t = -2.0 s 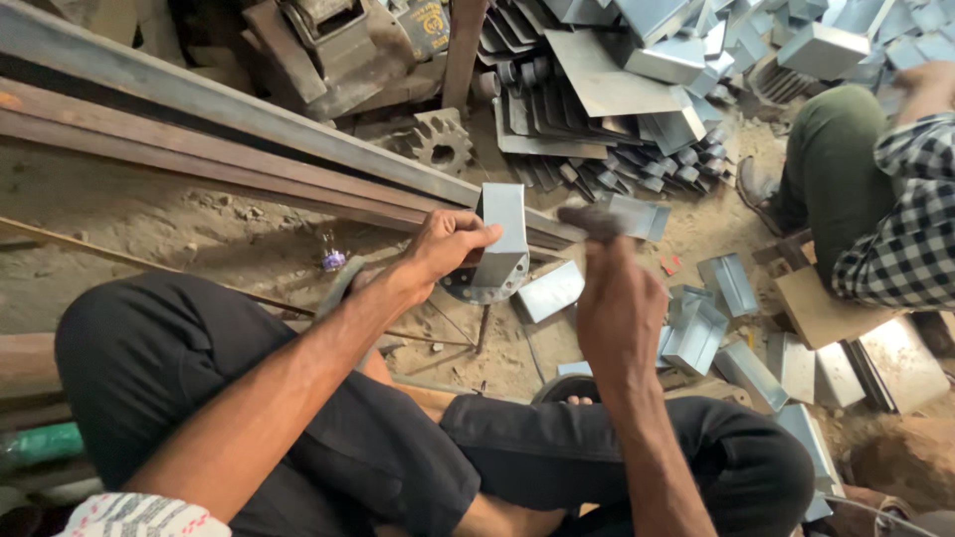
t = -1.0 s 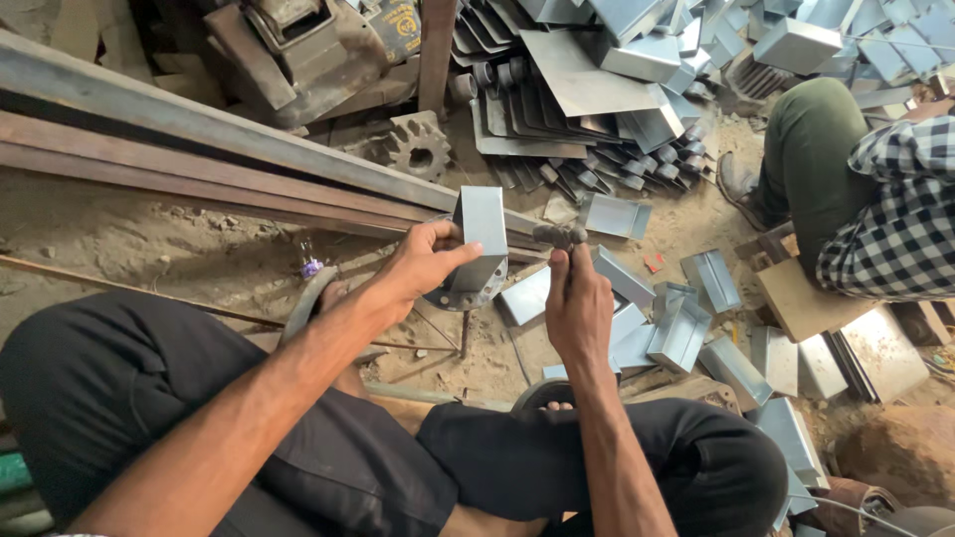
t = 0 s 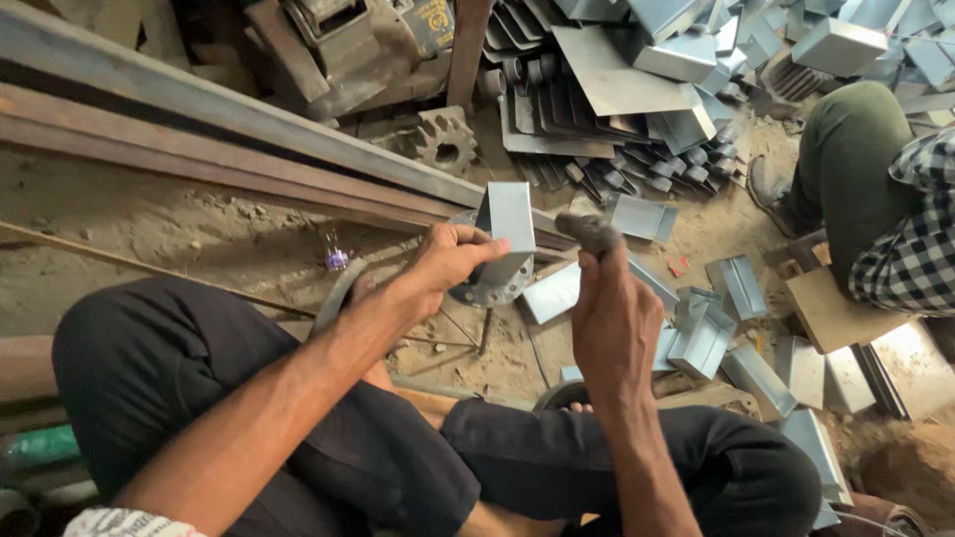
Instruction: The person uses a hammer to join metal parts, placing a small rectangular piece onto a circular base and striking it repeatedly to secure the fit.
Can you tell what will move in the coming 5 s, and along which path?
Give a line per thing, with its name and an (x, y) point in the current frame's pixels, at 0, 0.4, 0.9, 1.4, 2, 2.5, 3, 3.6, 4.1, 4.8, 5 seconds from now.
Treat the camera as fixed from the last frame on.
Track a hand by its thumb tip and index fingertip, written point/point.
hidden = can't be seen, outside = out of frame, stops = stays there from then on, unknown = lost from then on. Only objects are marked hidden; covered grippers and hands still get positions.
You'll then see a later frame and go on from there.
ball-peen hammer: (600, 258) (589, 261) (592, 248) (587, 243) (629, 241) (568, 248) (593, 243) (598, 235) (554, 240) (611, 248) (617, 249)
left hand: (505, 246)/(498, 255) (497, 235)/(497, 252) (508, 265)/(485, 268) (507, 262)/(488, 262) (505, 270)/(488, 273) (502, 263)/(481, 265) (504, 261)/(490, 261) (511, 257)/(486, 256) (511, 259)/(489, 261) (519, 244)/(517, 251) (512, 238)/(515, 247)
right hand: (590, 258)/(595, 238) (581, 257)/(587, 268) (587, 252)/(591, 245) (583, 253)/(588, 227) (622, 241)/(604, 247) (584, 238)/(592, 236) (587, 249)/(590, 231) (588, 238)/(588, 228) (547, 243)/(551, 213) (611, 246)/(610, 241) (616, 248)/(606, 259)

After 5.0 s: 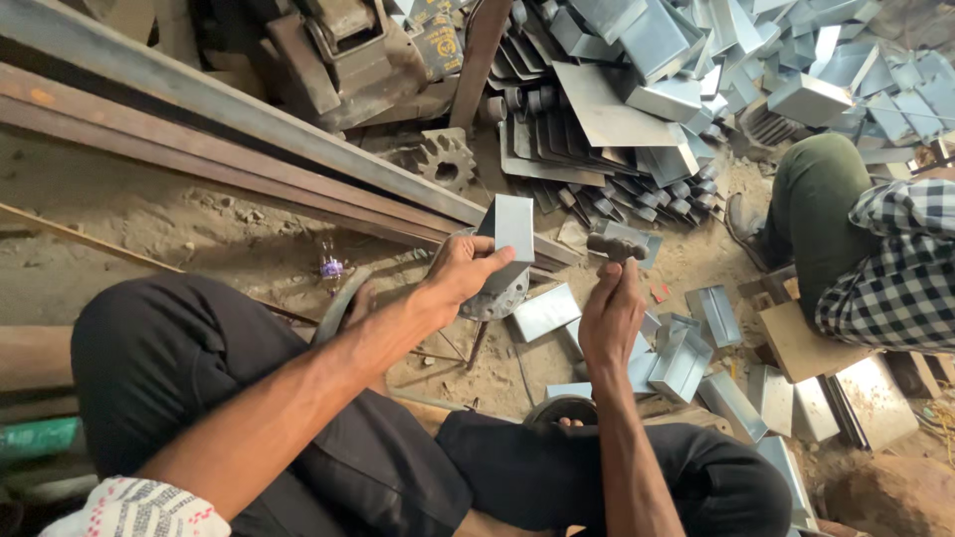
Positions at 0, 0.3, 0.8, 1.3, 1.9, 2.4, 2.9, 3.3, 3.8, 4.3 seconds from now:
ball-peen hammer: (615, 267) (617, 271) (626, 274) (621, 269) (663, 225) (622, 254) (525, 369) (565, 335) (553, 289) (474, 280)
rectangular sheet-metal box: (507, 239) (530, 206) (542, 198) (549, 196) (507, 235) (505, 232) (481, 262) hidden hidden hidden
left hand: (514, 252)/(517, 261) (534, 262)/(527, 254) (538, 263)/(535, 255) (537, 259)/(535, 260) (483, 229)/(490, 244) (480, 224)/(482, 248) (501, 311)/(502, 270) (656, 159)/(690, 89) (520, 324)/(510, 280) (510, 288)/(488, 285)
right hand: (615, 266)/(604, 276) (616, 268)/(602, 279) (632, 264)/(611, 275) (621, 260)/(606, 259) (663, 234)/(663, 217) (613, 252)/(610, 248) (516, 358)/(517, 354) (549, 325)/(548, 312) (547, 290)/(546, 288) (623, 259)/(615, 256)

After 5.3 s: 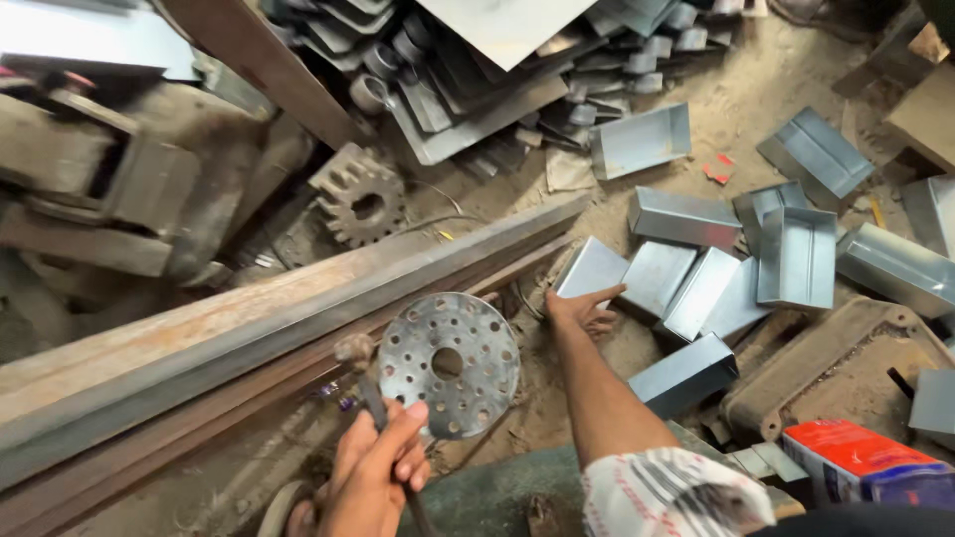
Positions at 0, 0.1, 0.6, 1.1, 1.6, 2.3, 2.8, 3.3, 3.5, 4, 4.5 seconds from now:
ball-peen hammer: (380, 418) (379, 389) (408, 338) (380, 310) (391, 321) (392, 316) (557, 296) (570, 281) (559, 280) (565, 278) (551, 276)
rectangular sheet-metal box: (591, 274) (584, 271) (527, 269) (420, 299) (441, 309) (438, 302) (444, 308) (461, 292) (436, 300) (420, 307) (413, 324)
left hand: (417, 409)/(399, 422) (410, 387)/(397, 399) (422, 322)/(418, 330) (400, 291)/(390, 300) (411, 309)/(403, 315) (406, 307)/(407, 304) (451, 335)/(467, 274) (424, 296)/(473, 255) (417, 339)/(436, 260) (441, 327)/(453, 253) (463, 355)/(454, 278)
right hand: (546, 292)/(628, 289) (551, 283)/(625, 287) (541, 252)/(547, 261) (447, 339)/(463, 266) (464, 362)/(459, 286) (450, 300)/(463, 262) (569, 259)/(568, 269) (584, 249)/(577, 255) (566, 253)/(565, 275) (572, 259)/(557, 255) (551, 257)/(537, 254)

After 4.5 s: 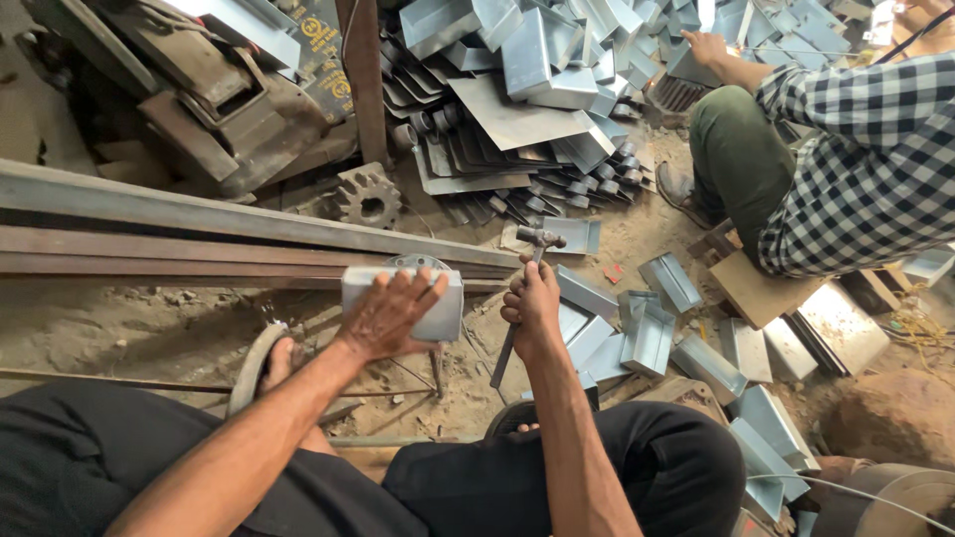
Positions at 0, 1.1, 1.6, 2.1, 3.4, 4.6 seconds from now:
ball-peen hammer: (530, 280) (481, 253) (476, 273) (490, 263) (497, 245) (494, 222)
rectangular sheet-metal box: (401, 303) (401, 286) (412, 276) (414, 290) (417, 291) (393, 253)
left hand: (439, 348)/(438, 273) (410, 319)/(381, 289) (400, 320)/(384, 274) (396, 321)/(386, 286) (398, 322)/(387, 290) (417, 288)/(359, 231)
right hand: (532, 263)/(519, 258) (483, 255)/(488, 255) (474, 286)/(482, 282) (495, 263)/(488, 252) (499, 260)/(503, 252) (498, 246)/(498, 249)

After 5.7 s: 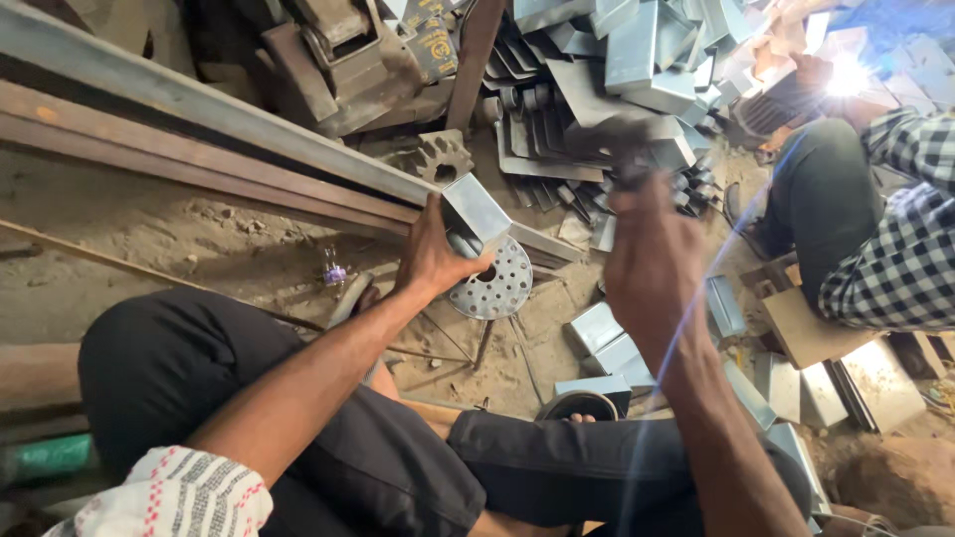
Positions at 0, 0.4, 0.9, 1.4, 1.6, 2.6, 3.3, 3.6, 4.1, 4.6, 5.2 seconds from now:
ball-peen hammer: (627, 172) (575, 257) (575, 238) (599, 257) (594, 254) (568, 239) (576, 228) (595, 200) (609, 241) (561, 263) (541, 275)
rectangular sheet-metal box: (473, 216) (472, 219) (488, 216) (503, 241) (494, 270) (497, 261) (505, 267) (506, 266) (480, 278) (484, 240) (485, 241)
left hand: (492, 254)/(445, 189) (493, 253)/(433, 186) (500, 260)/(442, 190) (517, 243)/(460, 191) (515, 253)/(479, 227) (480, 294)/(478, 238) (485, 300)/(482, 249) (479, 298)/(479, 243) (487, 287)/(475, 245) (483, 232)/(480, 232) (490, 234)/(477, 237)
right hand: (622, 208)/(621, 205) (571, 265)/(580, 255) (578, 251)/(583, 251) (595, 266)/(599, 273) (589, 262)/(596, 270) (564, 253)/(573, 253) (566, 248)/(572, 244) (582, 227)/(586, 226) (601, 255)/(606, 253) (562, 272)/(569, 278) (546, 297)/(561, 297)

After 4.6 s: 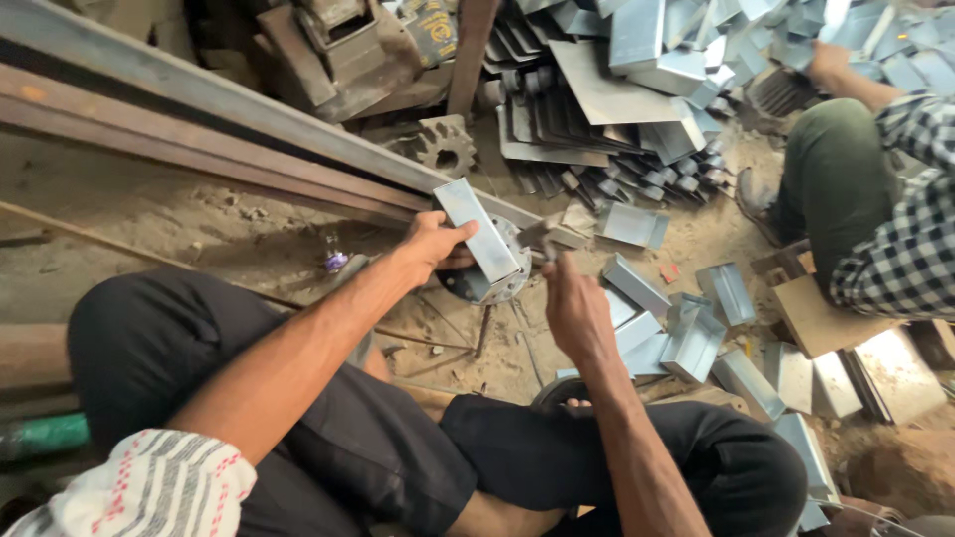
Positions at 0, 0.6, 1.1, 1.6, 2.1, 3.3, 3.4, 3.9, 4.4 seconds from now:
ball-peen hammer: (549, 255) (529, 267) (573, 252) (593, 193) (579, 178) (571, 247) (564, 245) (597, 204) (599, 221)
rectangular sheet-metal box: (476, 234) (478, 235) (479, 200) (473, 201) (478, 202) (480, 248) (481, 263) (500, 267) (500, 276)
left hand: (475, 226)/(472, 226) (481, 228)/(470, 231) (489, 227)/(477, 213) (485, 244)/(474, 249) (487, 243)/(478, 243) (492, 238)/(490, 216) (493, 259)/(495, 238) (491, 265)/(464, 250) (489, 275)/(476, 255)
right hand: (549, 264)/(557, 270) (534, 289)/(548, 289) (572, 263)/(568, 261) (590, 231)/(591, 196) (570, 217)/(586, 159) (565, 252)/(569, 240) (562, 250)/(566, 234) (587, 241)/(597, 202) (599, 240)/(607, 211)

